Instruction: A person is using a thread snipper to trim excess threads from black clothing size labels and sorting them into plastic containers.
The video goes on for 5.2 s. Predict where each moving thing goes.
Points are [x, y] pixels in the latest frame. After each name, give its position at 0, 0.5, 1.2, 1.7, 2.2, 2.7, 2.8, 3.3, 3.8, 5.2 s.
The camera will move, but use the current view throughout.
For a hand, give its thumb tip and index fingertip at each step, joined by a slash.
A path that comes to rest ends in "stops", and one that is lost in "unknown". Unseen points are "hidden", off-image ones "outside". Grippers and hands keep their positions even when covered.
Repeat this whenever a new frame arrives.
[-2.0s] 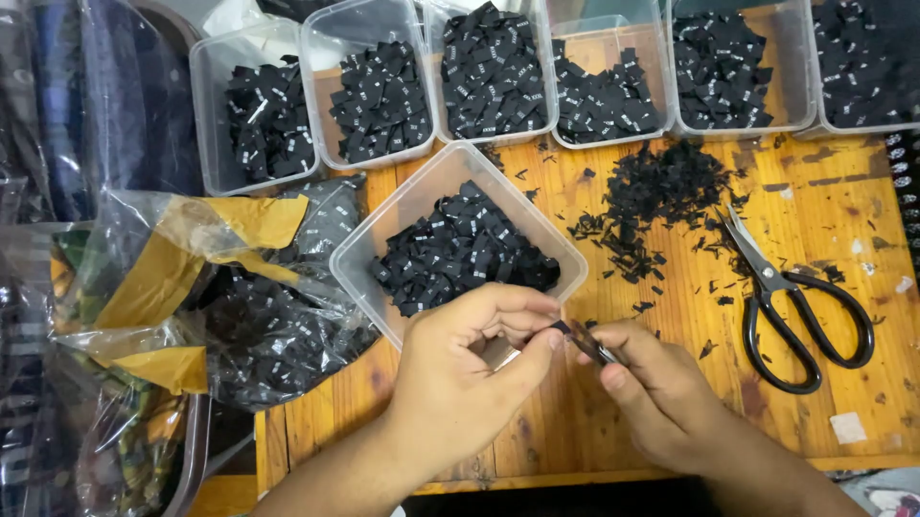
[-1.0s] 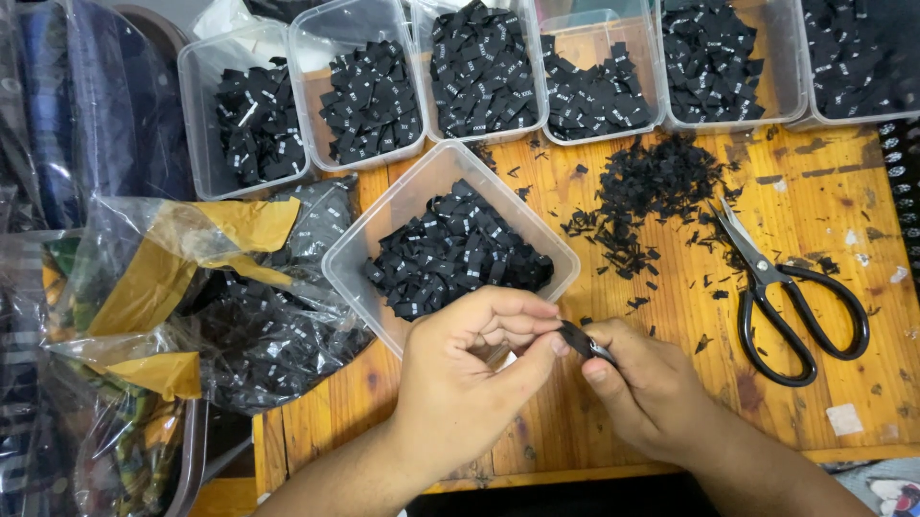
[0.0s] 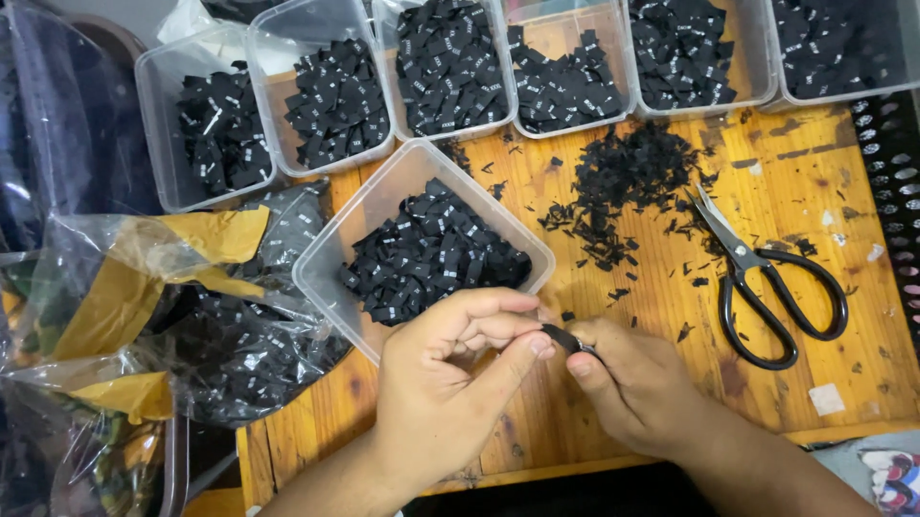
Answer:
black thread snipper: [572, 343] [622, 301] [647, 330] [639, 323] [640, 324] [649, 336] [652, 339] [652, 348] [682, 310] [747, 299]
black size label: [546, 329] [543, 323] [590, 317] hidden hidden hidden hidden hidden hidden hidden
left hand: [544, 341]/[535, 309] [525, 325]/[546, 323] [562, 366]/[593, 333] [325, 238]/[360, 240] [222, 197]/[202, 156] [369, 297]/[401, 295] [359, 311]/[391, 320] [322, 293]/[344, 300] [338, 309]/[385, 303] [387, 320]/[407, 334]
right hand: [579, 361]/[560, 343] [628, 323]/[609, 318] [600, 337]/[604, 333] [605, 330]/[597, 295] [601, 329]/[600, 292] [610, 341]/[609, 303] [613, 343]/[611, 304] [610, 349]/[612, 309] [649, 318]/[649, 323] [693, 277]/[710, 317]

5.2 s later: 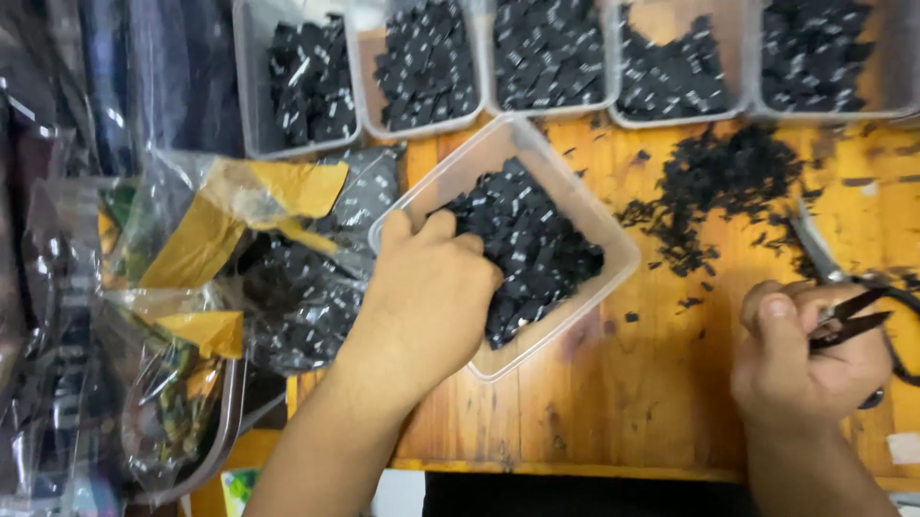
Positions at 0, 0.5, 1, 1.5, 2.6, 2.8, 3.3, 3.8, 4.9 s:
black thread snipper: [842, 322] [825, 316] [747, 309] [718, 279] [837, 299] [814, 304] [731, 330] [821, 290] [785, 296]
left hand: [457, 291]/[473, 308] [501, 258]/[493, 273] [523, 246]/[527, 260] [560, 261]/[565, 255] [629, 430]/[669, 421] [670, 480]/[646, 459] [479, 259]/[491, 246] [454, 272]/[498, 272] [445, 311]/[452, 325]
right hand: [781, 292]/[795, 335] [769, 297]/[785, 328] [661, 320]/[710, 326] [625, 280]/[684, 304] [707, 265]/[778, 308] [689, 277]/[762, 316] [661, 291]/[702, 332] [716, 252]/[767, 284] [710, 260]/[753, 293]

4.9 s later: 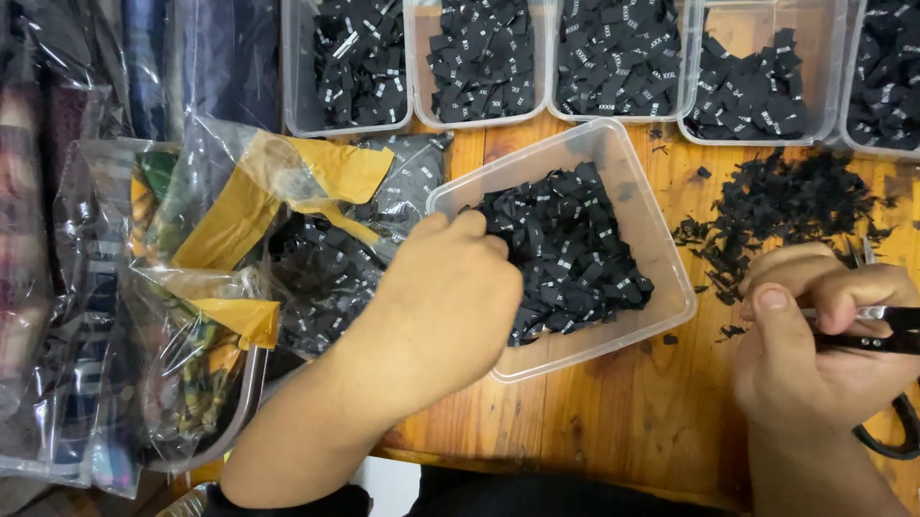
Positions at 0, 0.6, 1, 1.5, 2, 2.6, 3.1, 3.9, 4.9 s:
black thread snipper: [867, 327] [850, 322] [746, 329] [757, 325] [743, 351] [778, 308] [754, 340] [768, 335] [772, 323]
black size label: hidden [584, 267] [616, 299] [616, 294] [618, 284] [610, 275] [621, 288] [619, 269] [641, 274]
left hand: [478, 300]/[483, 315] [555, 269]/[555, 265] [589, 299]/[588, 315] [600, 297]/[598, 314] [604, 288]/[583, 319] [597, 285]/[583, 323] [611, 293]/[586, 320] [610, 274]/[621, 278] [621, 263]/[648, 263]
right hand: [781, 278]/[829, 319] [732, 283]/[801, 314] [639, 313]/[718, 337] [652, 303]/[719, 332] [644, 312]/[715, 352] [684, 279]/[744, 320] [641, 311]/[723, 342] [657, 293]/[725, 337] [677, 293]/[738, 330]

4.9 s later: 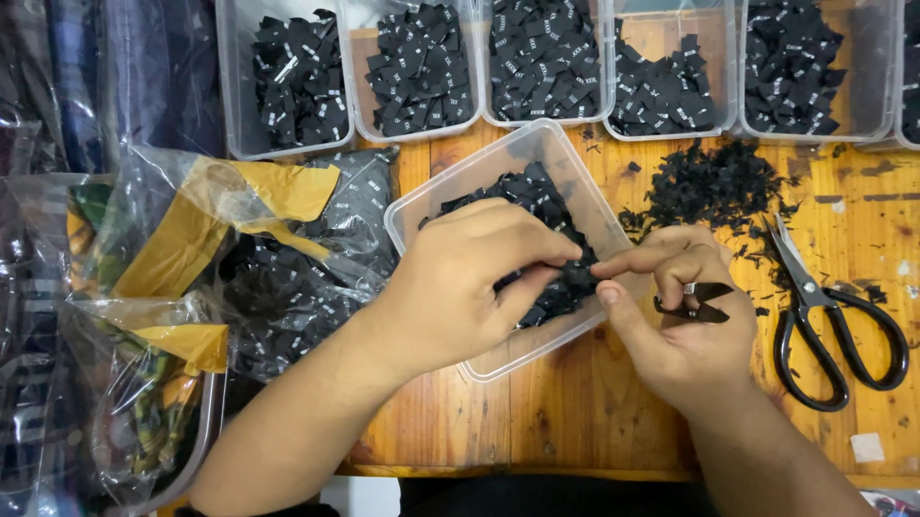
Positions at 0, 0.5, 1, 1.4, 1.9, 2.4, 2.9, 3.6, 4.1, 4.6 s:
black thread snipper: [693, 302] [691, 310] [738, 297] [741, 298] [742, 303] [696, 274] [691, 286] [687, 286] [690, 290] [681, 327]
left hand: [553, 259]/[575, 256] [570, 318]/[597, 309] [528, 247]/[584, 266] [462, 238]/[489, 255] [463, 223]/[499, 203] [435, 240]/[458, 259] [460, 243]/[460, 257] [486, 251]/[489, 269] [507, 265]/[515, 255] [582, 295]/[576, 291]
right hand: [610, 283]/[665, 311] [613, 309]/[659, 316] [665, 273]/[698, 301] [669, 269]/[703, 302] [663, 272]/[701, 306] [620, 267]/[676, 289] [621, 273]/[670, 298] [623, 274]/[672, 299] [619, 277]/[672, 300] [580, 315]/[658, 333]

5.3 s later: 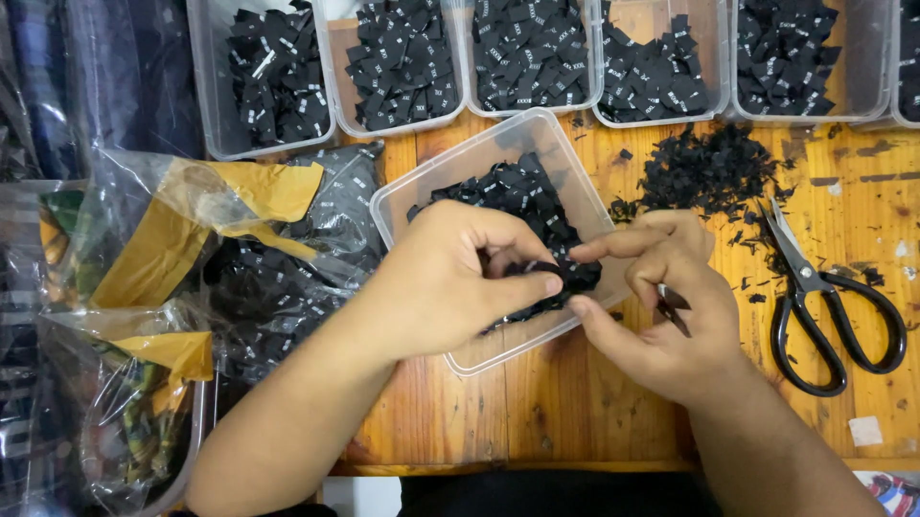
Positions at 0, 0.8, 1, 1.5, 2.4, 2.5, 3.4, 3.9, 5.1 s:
black thread snipper: [670, 306] [686, 307] [693, 349] [690, 346] [772, 220] [775, 218] [658, 346] [674, 316] [798, 220]
black size label: [540, 271] [520, 286] [572, 295] [575, 304] hidden hidden hidden hidden hidden
left hand: [564, 284]/[559, 287] [563, 292]/[564, 301] [571, 300]/[565, 311] [582, 314]/[566, 311] [473, 303]/[475, 314] [480, 297]/[478, 316] [573, 317]/[557, 319] [564, 295]/[553, 294] [456, 249]/[467, 247]
right hand: [576, 297]/[648, 317] [608, 270]/[662, 311] [582, 307]/[658, 334] [584, 311]/[664, 334] [700, 206]/[745, 236] [704, 203]/[747, 233] [565, 316]/[639, 340] [596, 283]/[665, 322] [696, 199]/[762, 234]

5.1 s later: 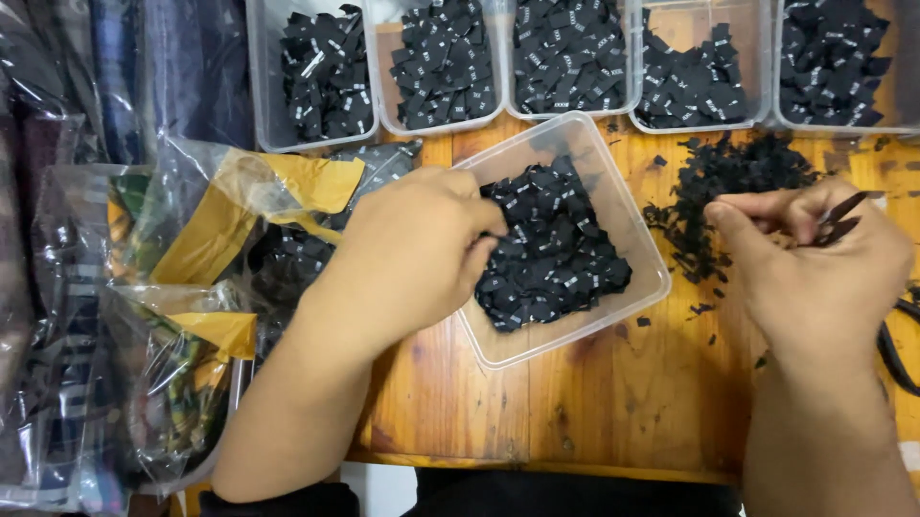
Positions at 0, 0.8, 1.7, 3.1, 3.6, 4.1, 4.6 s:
black thread snipper: [832, 223] [812, 218] [663, 340] [689, 331] [753, 281] [725, 288] [697, 288]
left hand: [485, 237]/[496, 237] [493, 254]/[499, 270] [582, 284]/[588, 284] [581, 272]/[571, 275] [611, 284]/[603, 287] [555, 232]/[543, 246] [494, 270]/[502, 285]
right hand: [726, 201]/[794, 235] [715, 202]/[780, 234] [583, 305]/[599, 264] [610, 293]/[611, 270] [694, 236]/[689, 233] [653, 251]/[656, 240] [659, 244]/[663, 195]

